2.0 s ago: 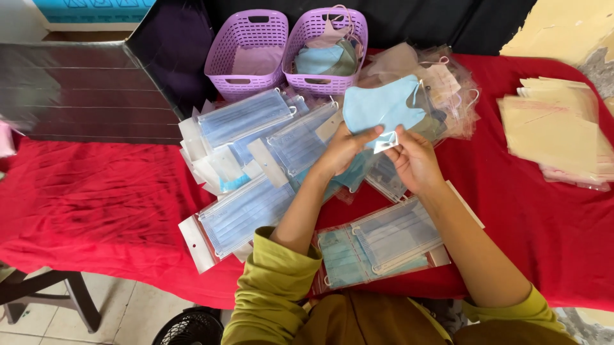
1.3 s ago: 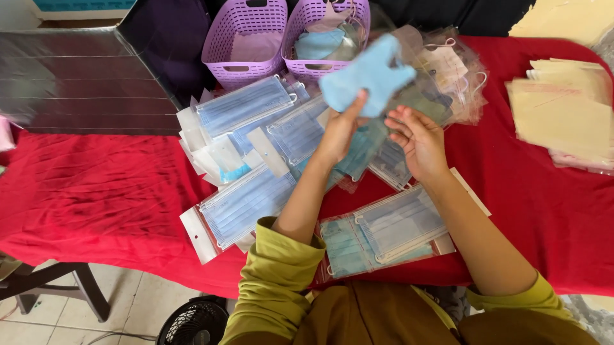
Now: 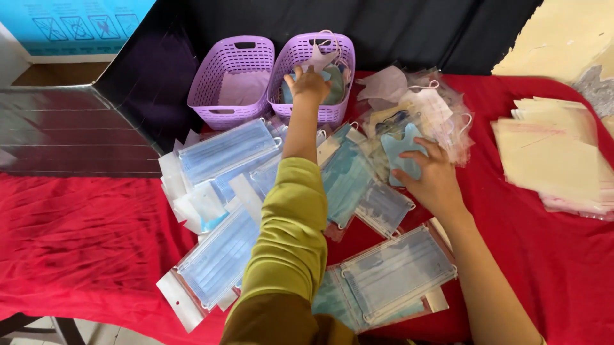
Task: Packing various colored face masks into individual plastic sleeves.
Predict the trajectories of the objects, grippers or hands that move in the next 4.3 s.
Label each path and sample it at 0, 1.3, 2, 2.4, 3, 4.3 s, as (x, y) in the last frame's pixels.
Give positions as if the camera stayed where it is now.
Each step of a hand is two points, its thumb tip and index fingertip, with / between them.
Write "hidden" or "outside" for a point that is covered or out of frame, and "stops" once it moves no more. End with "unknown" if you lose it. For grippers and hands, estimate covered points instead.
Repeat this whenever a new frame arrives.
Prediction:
pale pink folded mask: (320, 58) (373, 174) (362, 210) (354, 212) stops
clear plastic sleeve: hidden hidden (540, 161) (543, 163) (361, 156) (372, 171)
left hand: (331, 81)/(316, 83) (365, 160)/(356, 125) (341, 188)/(361, 170) (345, 161)/(349, 147) (340, 145)/(331, 121) (362, 168)/(356, 139)
right hand: (396, 172)/(401, 156) (421, 154)/(385, 138) (505, 159)/(527, 149) (508, 156)/(526, 152) (357, 190)/(349, 181) (395, 162)/(382, 175)

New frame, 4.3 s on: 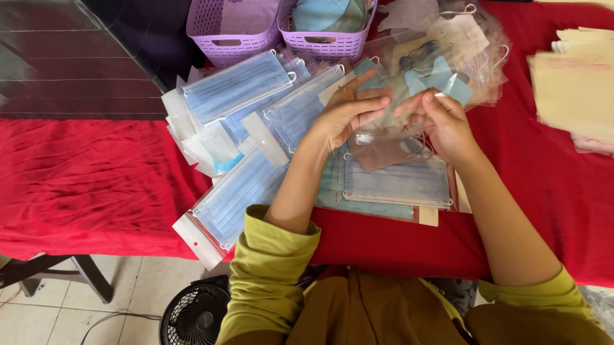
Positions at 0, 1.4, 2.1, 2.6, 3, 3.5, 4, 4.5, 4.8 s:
pale pink folded mask: (382, 151) (388, 148) (391, 110) (401, 94) (410, 89) (419, 85) (411, 86) stops
clear plastic sleeve: (395, 105) (364, 94) (391, 84) (402, 88) (409, 83) (415, 82) (410, 83) stops
left hand: (386, 102)/(377, 72) (357, 74)/(351, 50) (370, 79)/(375, 63) (380, 73)/(387, 72) (379, 80)/(385, 82) (394, 87)/(398, 91) (395, 97)/(360, 36) (398, 94)/(378, 42) (395, 91)/(378, 41)
right hand: (423, 95)/(406, 110) (401, 133)/(395, 132) (412, 102)/(409, 95) (427, 92)/(427, 89) (436, 88)/(438, 88) (440, 85)/(443, 87) (429, 91)/(424, 75) (422, 93)/(417, 78) (429, 100)/(425, 84)

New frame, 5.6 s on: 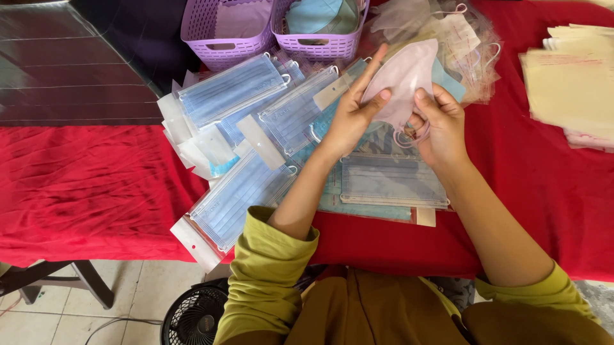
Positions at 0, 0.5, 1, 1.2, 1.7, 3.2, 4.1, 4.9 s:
pale pink folded mask: (403, 81) (409, 76) (396, 75) (394, 72) (409, 74) (417, 73) (394, 61) (404, 74)
clear plastic sleeve: (403, 77) (409, 72) (396, 67) (394, 65) (409, 68) (412, 75) (392, 63) (407, 74)
left hand: (392, 91)/(384, 48) (405, 103)/(394, 70) (379, 82)/(371, 46) (377, 81)/(366, 45) (394, 89)/(387, 64) (423, 118)/(420, 103) (359, 72)/(376, 64) (387, 89)/(390, 84)
right hand: (419, 91)/(414, 88) (438, 83)/(432, 81) (439, 86)/(412, 90) (440, 87)/(413, 90) (409, 100)/(417, 94) (428, 97)/(425, 91) (456, 82)/(433, 77) (419, 95)/(420, 96)

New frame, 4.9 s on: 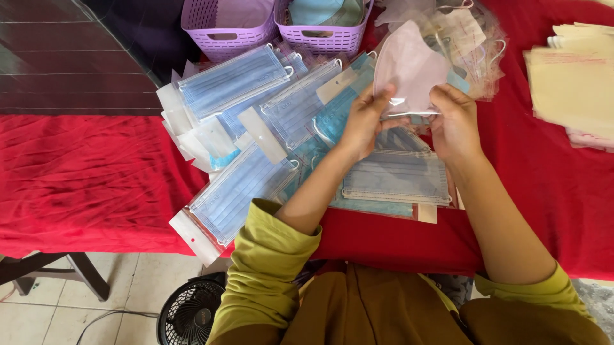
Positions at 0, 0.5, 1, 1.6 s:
pale pink folded mask: (410, 70) (392, 80) (389, 69) (426, 92)
clear plastic sleeve: (413, 70) (401, 80) (398, 69) (430, 92)
left hand: (392, 85)/(395, 80) (399, 96)/(386, 93) (387, 89)/(377, 84) (339, 65)/(334, 49)
right hand: (424, 92)/(425, 93) (438, 78)/(442, 78) (417, 86)/(424, 88) (446, 93)/(468, 67)

